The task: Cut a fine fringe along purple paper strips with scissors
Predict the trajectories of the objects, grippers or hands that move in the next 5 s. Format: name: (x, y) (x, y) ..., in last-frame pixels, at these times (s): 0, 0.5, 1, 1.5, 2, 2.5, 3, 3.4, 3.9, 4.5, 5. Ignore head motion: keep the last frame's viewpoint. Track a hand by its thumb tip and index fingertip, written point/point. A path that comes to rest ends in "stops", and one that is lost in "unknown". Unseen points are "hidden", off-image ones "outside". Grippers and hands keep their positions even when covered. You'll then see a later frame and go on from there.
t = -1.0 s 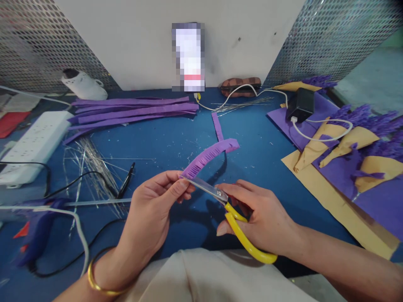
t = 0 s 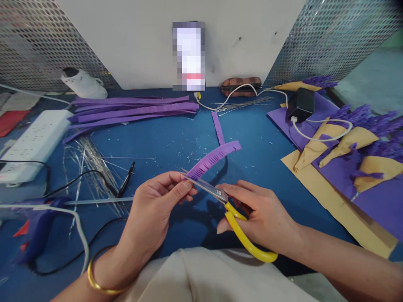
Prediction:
right hand: (211, 226)/(214, 191) (213, 225)/(214, 199) (211, 231)/(225, 220) (212, 236)/(227, 223) (213, 232)/(220, 217) (211, 232)/(210, 195) (210, 229)/(212, 199) (210, 231)/(212, 201) (210, 230)/(212, 200) (212, 226)/(217, 206) (211, 232)/(214, 201)

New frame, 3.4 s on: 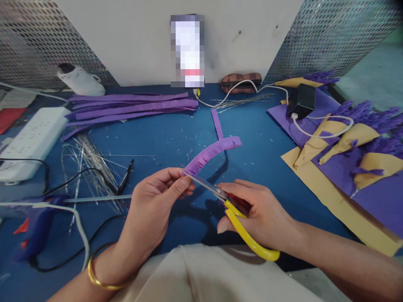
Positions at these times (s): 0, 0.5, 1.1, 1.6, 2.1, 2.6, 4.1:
right hand: (209, 228)/(211, 199) (209, 226)/(211, 197) (211, 223)/(216, 204) (210, 229)/(213, 199) (210, 227)/(211, 194) (211, 225)/(211, 196) (209, 223)/(220, 210)

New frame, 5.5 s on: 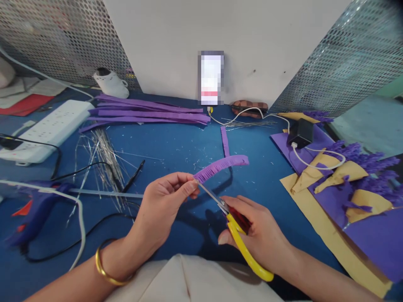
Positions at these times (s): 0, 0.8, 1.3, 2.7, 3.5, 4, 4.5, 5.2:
yellow and red handled scissors: (231, 220) (231, 216) (230, 216) (257, 195) stops
fringed purple paper strip: (218, 165) (218, 164) (220, 167) (200, 169) (218, 147) (200, 151) (195, 154) (199, 158)
right hand: (212, 236)/(215, 205) (215, 225)/(217, 201) (214, 227)/(217, 201) (256, 199)/(257, 188) (227, 162)/(225, 148) (241, 163)/(238, 160) (249, 162)/(247, 163) (242, 164)/(241, 166)

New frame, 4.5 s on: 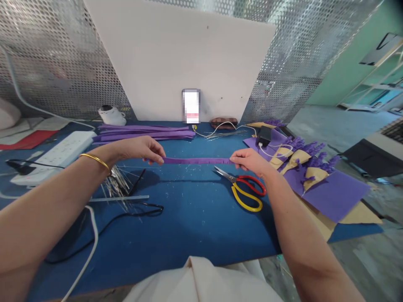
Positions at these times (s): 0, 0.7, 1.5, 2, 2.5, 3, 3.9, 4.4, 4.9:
fringed purple paper strip: (186, 161) (190, 164) (200, 164) (209, 160) (207, 153) (210, 159) (211, 151) (210, 157) (211, 157)
left hand: (162, 163)/(162, 163) (197, 150)/(200, 150) (210, 162)/(206, 165) (212, 163)/(206, 168) (208, 157)/(204, 164) (211, 160)/(209, 162) (208, 155)/(207, 158) (213, 157)/(213, 151) (213, 158)/(213, 164)
right hand: (228, 159)/(227, 161) (222, 161)/(223, 164) (228, 162)/(227, 165) (237, 144)/(234, 150) (229, 148)/(225, 140) (219, 155)/(218, 157) (224, 150)/(224, 152) (218, 156)/(219, 161) (217, 159)/(218, 162)

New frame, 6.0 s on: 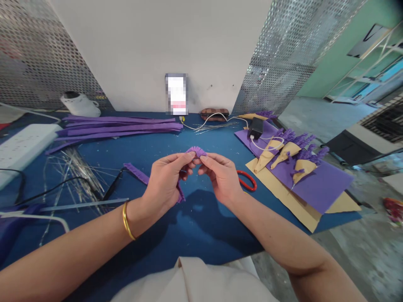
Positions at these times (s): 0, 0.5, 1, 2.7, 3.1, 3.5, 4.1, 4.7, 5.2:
plain purple paper strip: hidden hidden hidden hidden (151, 92) (227, 172) (192, 190) (187, 190) (177, 192)
right hand: (201, 158)/(199, 157) (220, 143)/(219, 146) (221, 140)/(219, 140) (201, 157)/(200, 158) (199, 157)/(199, 155) (210, 145)/(209, 143) (194, 182)/(195, 179) (207, 165)/(211, 178) (189, 185)/(190, 184)

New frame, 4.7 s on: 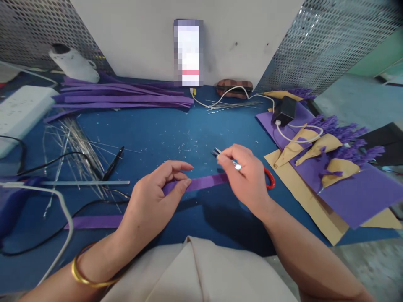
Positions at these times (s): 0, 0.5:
plain purple paper strip: (192, 185) (181, 185)
right hand: (220, 157)/(224, 173) (196, 179)/(197, 176)

